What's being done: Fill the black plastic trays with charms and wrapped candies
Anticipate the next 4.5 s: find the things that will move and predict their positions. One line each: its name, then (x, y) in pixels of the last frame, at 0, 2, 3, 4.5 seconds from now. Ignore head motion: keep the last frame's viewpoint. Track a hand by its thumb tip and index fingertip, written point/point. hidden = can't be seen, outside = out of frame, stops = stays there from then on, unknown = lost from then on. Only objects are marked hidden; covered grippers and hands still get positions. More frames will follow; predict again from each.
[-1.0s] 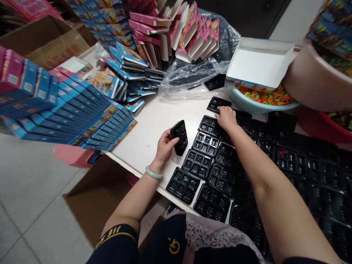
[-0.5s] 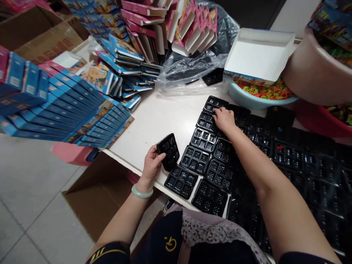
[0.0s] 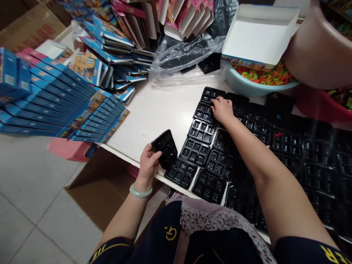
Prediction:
stack of black plastic trays: (164, 149) (146, 133) (169, 133) (159, 161)
black plastic tray: hidden (178, 117) (184, 98) (184, 98)
left hand: (161, 153)/(157, 146) (150, 127)/(146, 125) (175, 138)/(173, 132) (164, 168)/(162, 164)
right hand: (212, 107)/(212, 102) (186, 113)/(185, 122) (172, 130)/(175, 131) (157, 165)/(163, 164)

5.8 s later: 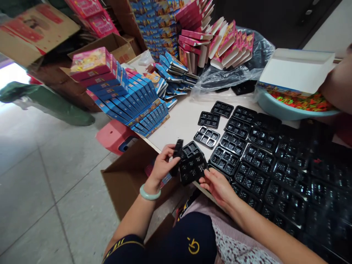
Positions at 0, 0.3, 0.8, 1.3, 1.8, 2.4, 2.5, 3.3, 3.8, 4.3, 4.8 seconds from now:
stack of black plastic trays: (177, 156) (173, 147) (164, 140) (173, 141) (177, 139) (184, 136) (173, 131) (184, 138) (185, 140) (153, 136) (169, 146)
black plastic tray: (190, 150) (190, 150) (190, 150) (196, 141) (198, 142) (198, 144) stops
black plastic tray: (193, 169) (190, 168) (181, 162) (190, 163) stops
black plastic tray: hidden hidden hidden hidden hidden (194, 138) (189, 130) (184, 113) stops
black plastic tray: hidden hidden hidden hidden hidden hidden hidden (164, 129) (164, 129) (167, 130) (177, 124)
left hand: (180, 159)/(175, 160) (173, 145)/(170, 143) (161, 140)/(157, 136) (177, 144)/(172, 142) (181, 143)/(177, 142) (184, 137)/(181, 137) (174, 135)/(171, 135) (189, 149)/(188, 145) (187, 147)/(186, 144) (154, 143)/(151, 143) (166, 156)/(171, 155)
right hand: (202, 171)/(206, 176) (200, 176)/(203, 181) (187, 167)/(184, 156) (196, 164)/(194, 153) (202, 150)/(199, 146) (196, 132)/(202, 137) (194, 127)/(199, 132) (185, 141)/(189, 145) (183, 141)/(187, 146) (178, 135)/(176, 135) (183, 132)/(186, 132)

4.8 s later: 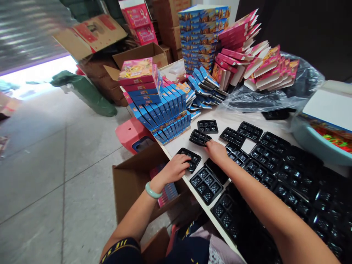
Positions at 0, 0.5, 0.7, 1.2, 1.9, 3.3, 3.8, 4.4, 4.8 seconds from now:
stack of black plastic trays: (188, 159) (191, 159) (193, 153) stops
black plastic tray: (250, 131) (250, 131) (250, 131) (248, 127) (248, 128) (248, 128) (250, 124) (255, 125) (255, 125)
black plastic tray: (232, 137) (232, 137) (230, 134) (234, 133) (234, 133) (234, 133) (236, 132) (243, 135) (245, 137)
black plastic tray: (207, 126) (207, 126) (209, 124) (209, 121) (209, 121) (209, 121) (209, 121) (215, 125) (219, 130)
left hand: (183, 169)/(189, 170) (193, 153)/(195, 152) (209, 137)/(209, 131) (246, 113)/(247, 113) (244, 108)/(244, 110) (242, 113)/(248, 114) (225, 134)/(229, 128) (219, 127)/(219, 121) (212, 133)/(217, 129)
right hand: (205, 147)/(206, 147) (220, 142)/(216, 141) (234, 140)/(234, 138) (258, 125)/(255, 123) (258, 118)/(253, 117) (264, 122)/(262, 122) (251, 132)/(250, 128) (251, 131)/(246, 128) (228, 148)/(224, 145)

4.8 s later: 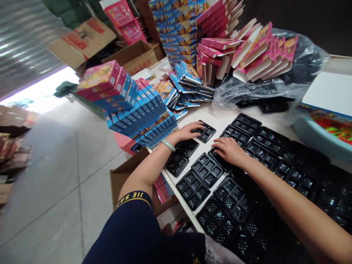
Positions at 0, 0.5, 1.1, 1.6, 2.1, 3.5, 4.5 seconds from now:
black plastic tray: hidden hidden hidden hidden hidden (248, 100) (212, 123)
left hand: (199, 135)/(204, 130) (183, 149)/(187, 143) (177, 154)/(182, 148) (203, 128)/(205, 124) (246, 103)/(248, 103) (251, 99)/(248, 98) (208, 115)/(209, 113)
right hand: (215, 150)/(211, 147) (205, 148)/(204, 147) unknown

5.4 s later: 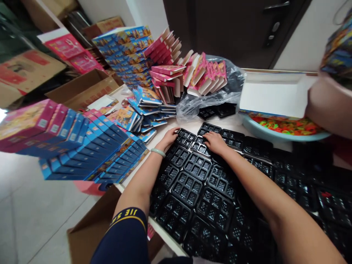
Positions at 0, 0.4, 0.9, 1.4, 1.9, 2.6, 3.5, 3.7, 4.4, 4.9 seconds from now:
handful of colorful charms: hidden hidden hidden hidden hidden hidden hidden hidden (285, 110) (306, 97)
green plastic charm: hidden hidden hidden hidden hidden hidden hidden (317, 121) (254, 165) (254, 165)
left hand: (178, 136)/(182, 128) (183, 125)/(184, 120) (257, 110)/(258, 107) (265, 113)/(270, 108) (278, 126)/(277, 111) (281, 122)/(280, 109) (284, 125)/(284, 111) (284, 123)/(281, 110) (284, 117)/(290, 110) (308, 100)/(311, 91)
right hand: (206, 143)/(202, 136) (221, 139)/(217, 133) (284, 110)/(278, 107) (278, 123)/(275, 113) (277, 122)/(275, 116) (290, 117)/(287, 114) (308, 109)/(310, 110) (312, 111)/(314, 112) (253, 137)/(247, 135) (246, 158)/(245, 154)

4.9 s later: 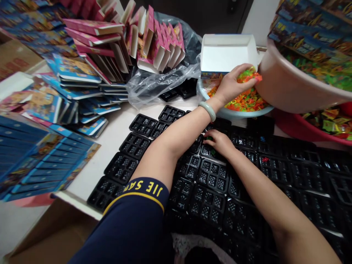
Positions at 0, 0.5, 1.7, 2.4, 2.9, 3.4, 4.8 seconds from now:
handful of colorful charms: (249, 76) (214, 118) (170, 182) (173, 184) (172, 202) (148, 203) (140, 199)
orange plastic charm: hidden (212, 161) (201, 195) stops
green plastic charm: hidden hidden (214, 160) (207, 182) (195, 231) stops
left hand: (251, 78)/(253, 69) (216, 107)/(219, 102) (167, 170)/(172, 162) (171, 174)/(175, 167) (170, 191)/(176, 181) (146, 192)/(152, 181) (137, 189)/(143, 183)
right hand: (203, 142)/(203, 138) (212, 158)/(211, 155) (209, 186)/(205, 183) (208, 182)/(210, 184) (187, 217)/(187, 199) (168, 204)/(172, 197) (174, 177)/(171, 174)

